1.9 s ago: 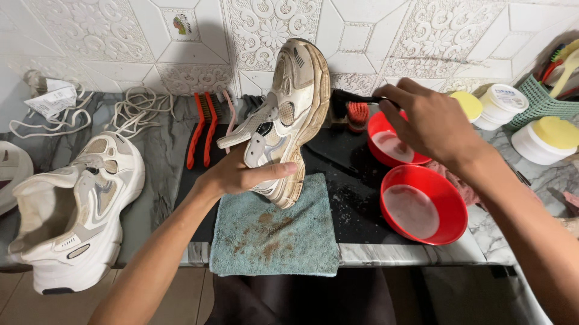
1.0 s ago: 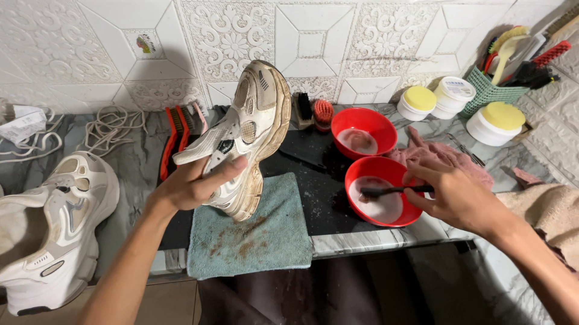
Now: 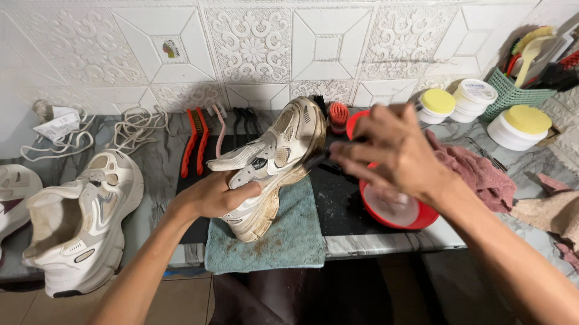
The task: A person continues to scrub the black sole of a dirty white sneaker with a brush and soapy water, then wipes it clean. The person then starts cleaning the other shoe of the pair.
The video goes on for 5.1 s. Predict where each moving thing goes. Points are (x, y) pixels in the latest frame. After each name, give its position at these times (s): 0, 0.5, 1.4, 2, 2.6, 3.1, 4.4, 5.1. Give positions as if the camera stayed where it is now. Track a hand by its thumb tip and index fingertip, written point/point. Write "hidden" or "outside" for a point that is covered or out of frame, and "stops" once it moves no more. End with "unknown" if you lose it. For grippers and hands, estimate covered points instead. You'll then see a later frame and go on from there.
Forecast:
thin black scrubbing brush: (337, 152) (332, 143) (339, 136) (355, 111) (348, 136) (354, 129) (423, 185) (358, 106)
left hand: (259, 192)/(237, 195) (260, 187)/(248, 191) (252, 182)/(260, 183) (251, 186)/(260, 185) (252, 193)/(262, 190) (253, 193)/(262, 189) (267, 179)/(283, 169) (275, 183)/(289, 162)
right hand: (342, 160)/(344, 146) (340, 154)/(341, 143) (346, 154)/(345, 148) (357, 125)/(359, 120) (354, 142)/(359, 142) (355, 137)/(360, 135) (432, 204)/(423, 186) (349, 132)/(346, 115)

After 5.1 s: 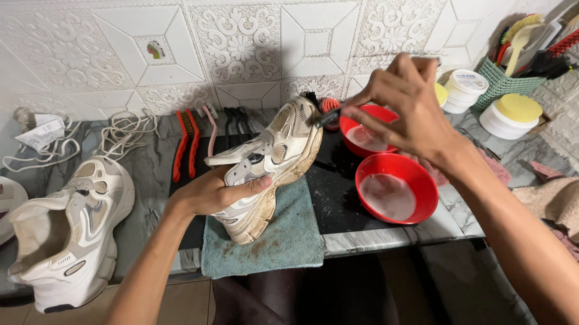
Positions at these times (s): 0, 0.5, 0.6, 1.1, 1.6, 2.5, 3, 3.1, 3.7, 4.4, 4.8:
dirty white sneaker: (269, 165) (274, 169) (275, 174) (273, 167) (271, 166) (257, 156) (260, 162) (258, 158) (259, 157) (266, 159) (264, 159)
thin black scrubbing brush: (353, 106) (358, 99) (349, 126) (343, 134) (321, 158) (313, 140) (315, 149) (381, 103) (398, 128) (402, 128) (411, 127)
left hand: (271, 188)/(285, 165) (275, 190)/(287, 173) (276, 193)/(280, 169) (273, 189)/(289, 164) (273, 176)/(280, 170) (268, 159)/(270, 154) (270, 166)/(272, 165) (270, 167)/(273, 163) (266, 163)/(271, 161) (277, 168)/(278, 165) (271, 168)/(276, 161)
right hand: (345, 133)/(341, 116) (356, 126)/(350, 103) (356, 130)/(350, 103) (347, 141)/(339, 136) (323, 161)/(327, 159) (309, 154)/(312, 160) (315, 157)/(320, 152) (374, 116)/(376, 108) (405, 141)/(400, 134) (398, 136)/(415, 124) (407, 136)/(421, 132)

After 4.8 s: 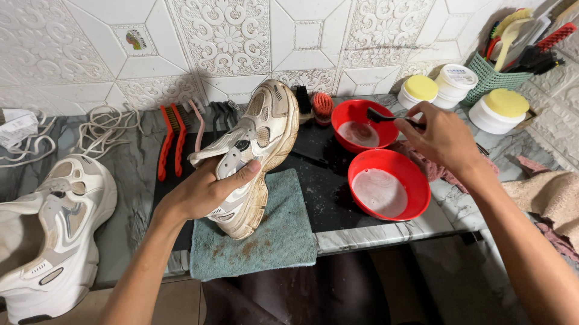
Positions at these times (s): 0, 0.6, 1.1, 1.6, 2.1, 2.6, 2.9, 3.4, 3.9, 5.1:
dirty white sneaker: (252, 155) (255, 155) (253, 156) (252, 153) (250, 154) (251, 155) (246, 153) (240, 153) (238, 151) (243, 153)
thin black scrubbing brush: (403, 120) (405, 159) (413, 148) (410, 190) (410, 182) (310, 159) (297, 146) (294, 145) (294, 139) (305, 127)
left hand: (259, 165)/(264, 157) (262, 169)/(268, 148) (258, 169)/(263, 141) (257, 168)/(255, 133) (254, 168)/(262, 137) (253, 167)/(256, 136) (247, 164)/(252, 137) (259, 152)/(243, 144) (253, 153)/(241, 144) (261, 155)/(250, 147)
right hand: (399, 130)/(412, 125) (407, 172)/(411, 164) (411, 168)/(422, 153) (425, 209)/(417, 194) (433, 196)/(424, 182) (322, 158)/(323, 153) (295, 158)/(298, 152) (292, 160)/(297, 161) (289, 156)/(294, 158) (298, 144)/(308, 150)

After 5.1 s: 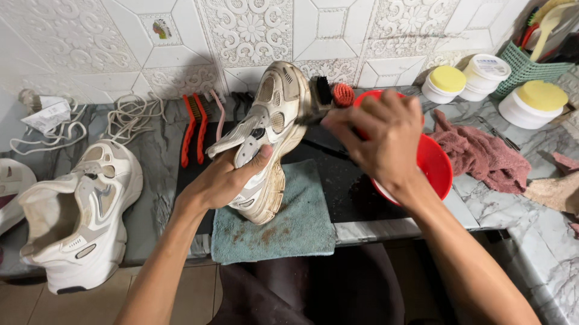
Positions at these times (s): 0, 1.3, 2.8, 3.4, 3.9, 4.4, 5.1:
thin black scrubbing brush: (330, 115) (432, 167) (305, 154) (333, 116) (329, 118) (329, 112) (316, 146)
left hand: (287, 141)/(273, 135) (259, 149)/(272, 117) (287, 139)/(273, 136) (281, 148)/(269, 146) (281, 145)/(271, 143) (281, 145)/(268, 140) (289, 143)/(277, 140)
right hand: (322, 132)/(332, 138) (442, 177)/(437, 168) (314, 153)/(322, 160) (327, 132)/(337, 146) (319, 132)/(332, 147) (319, 134)/(329, 136) (318, 148)/(326, 147)

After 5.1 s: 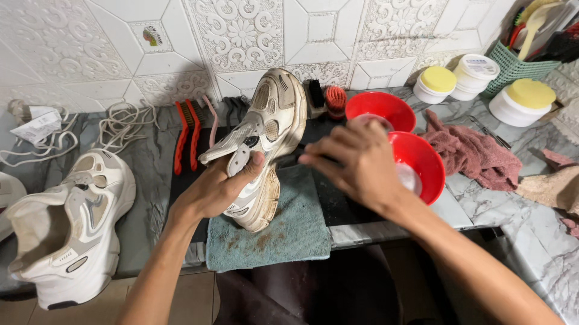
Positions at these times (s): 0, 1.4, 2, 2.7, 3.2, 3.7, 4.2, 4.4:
dirty white sneaker: (262, 147) (263, 148) (260, 153) (265, 158) (263, 156) (263, 159) (274, 165) (276, 167)
thin black scrubbing brush: (308, 153) (434, 189) (364, 137) (341, 125) (342, 128) (339, 139) (346, 139) (341, 155)
left hand: (279, 151)/(269, 148) (262, 157)/(265, 163) (251, 165)/(238, 179) (259, 169)/(238, 180) (250, 169)/(262, 175) (254, 176)/(265, 181) (258, 179)/(266, 191) (261, 174)/(264, 186)
right hand: (309, 155)/(317, 154) (443, 197)/(433, 184) (373, 154)/(367, 137) (343, 148)/(350, 143) (346, 147)/(351, 144) (344, 149)/(350, 145) (352, 142)/(359, 139) (347, 165)/(349, 161)

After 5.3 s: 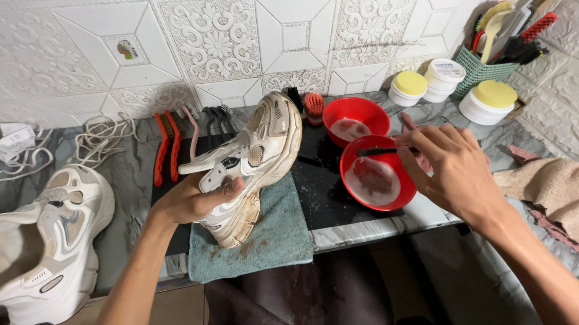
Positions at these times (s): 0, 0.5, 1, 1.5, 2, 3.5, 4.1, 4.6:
dirty white sneaker: (247, 167) (251, 169) (251, 170) (253, 169) (249, 169) (226, 164) (234, 160) (224, 150)
thin black scrubbing brush: (396, 150) (313, 153) (310, 157) (307, 158) (309, 148) (401, 168) (334, 142) (261, 156)
left hand: (244, 186)/(217, 199) (245, 182)/(235, 193) (242, 184)/(253, 180) (245, 186)/(225, 199) (243, 189)/(221, 203) (228, 177)/(213, 192) (226, 164)/(245, 141) (225, 149)/(230, 166)
right hand: (404, 155)/(400, 150) (324, 153)/(327, 144) (319, 163)/(323, 153) (315, 162)/(315, 149) (322, 152)/(317, 141) (410, 168)/(405, 166) (349, 157)/(349, 146) (276, 161)/(277, 162)

